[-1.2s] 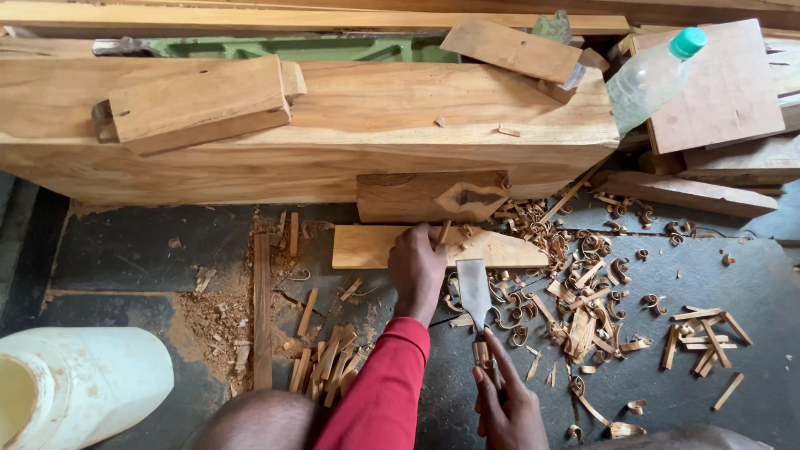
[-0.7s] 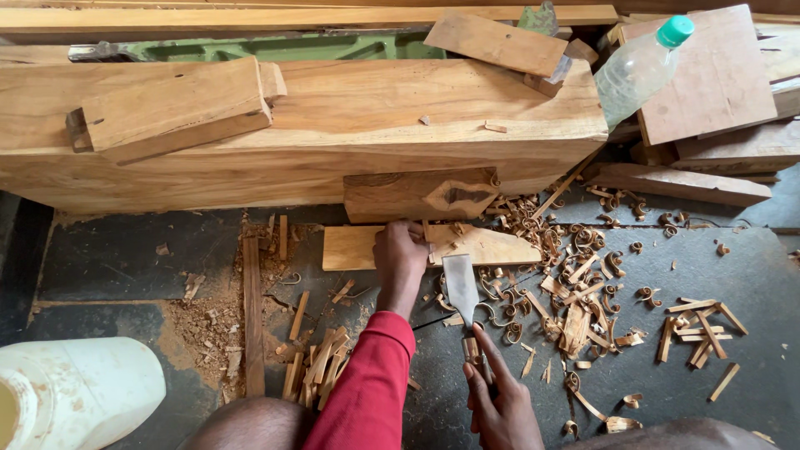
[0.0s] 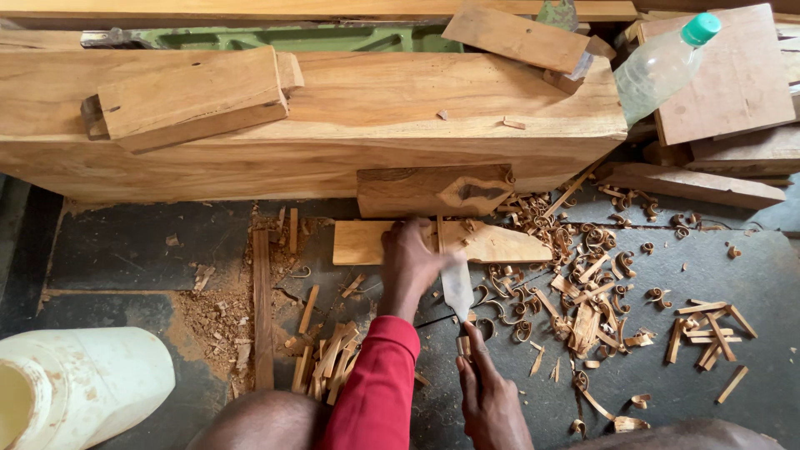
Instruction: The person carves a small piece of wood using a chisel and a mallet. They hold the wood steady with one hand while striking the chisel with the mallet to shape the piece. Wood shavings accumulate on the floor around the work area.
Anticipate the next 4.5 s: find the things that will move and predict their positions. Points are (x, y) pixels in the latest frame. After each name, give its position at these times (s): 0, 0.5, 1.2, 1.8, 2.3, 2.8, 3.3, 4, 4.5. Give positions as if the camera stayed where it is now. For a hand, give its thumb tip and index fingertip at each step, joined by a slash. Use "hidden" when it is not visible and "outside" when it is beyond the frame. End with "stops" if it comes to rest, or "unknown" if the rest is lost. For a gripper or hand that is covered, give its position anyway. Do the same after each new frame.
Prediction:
wide chisel with wooden handle: (464, 319) (458, 289) (450, 276) (445, 276) (495, 315) (463, 321) (463, 319) (461, 312) (453, 282)
left hand: (459, 258)/(421, 223) (453, 252)/(415, 238) (443, 285)/(416, 265) (404, 211)/(386, 205) (418, 259)/(440, 236) (419, 264)/(438, 239) (453, 281)/(439, 238) (456, 283)/(396, 217) (455, 247)/(373, 220)
right hand: (461, 360)/(473, 319) (450, 327)/(465, 284) (444, 304)/(454, 271) (434, 304)/(447, 265) (488, 355)/(503, 317) (460, 364)/(471, 324) (456, 359)/(471, 318) (455, 352)/(467, 309) (447, 313)/(459, 274)

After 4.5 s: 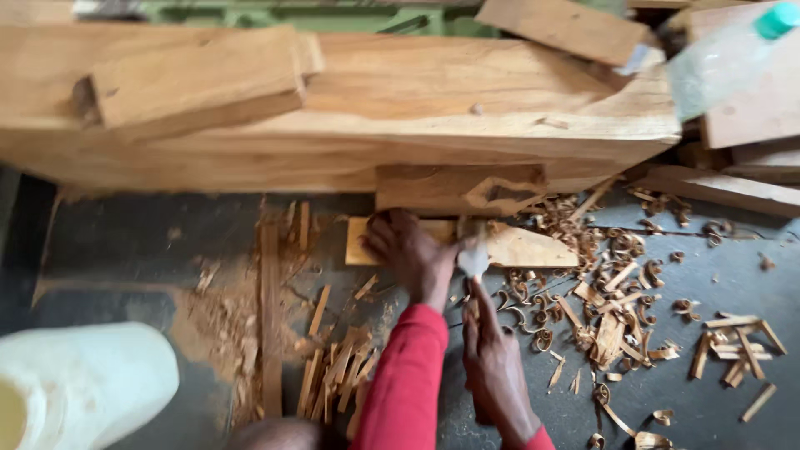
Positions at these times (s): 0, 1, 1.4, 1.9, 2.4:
wide chisel with wooden handle: (475, 280) (521, 325) (493, 322) (484, 323) (477, 300)
left hand: (478, 240)/(388, 207) (460, 232)/(448, 227) (466, 236)/(453, 235) (468, 237)/(448, 238) (478, 266)/(410, 223)
right hand: (468, 314)/(482, 271) (505, 376)/(536, 325) (487, 371)/(503, 320) (480, 367)/(492, 321) (469, 341)/(484, 294)

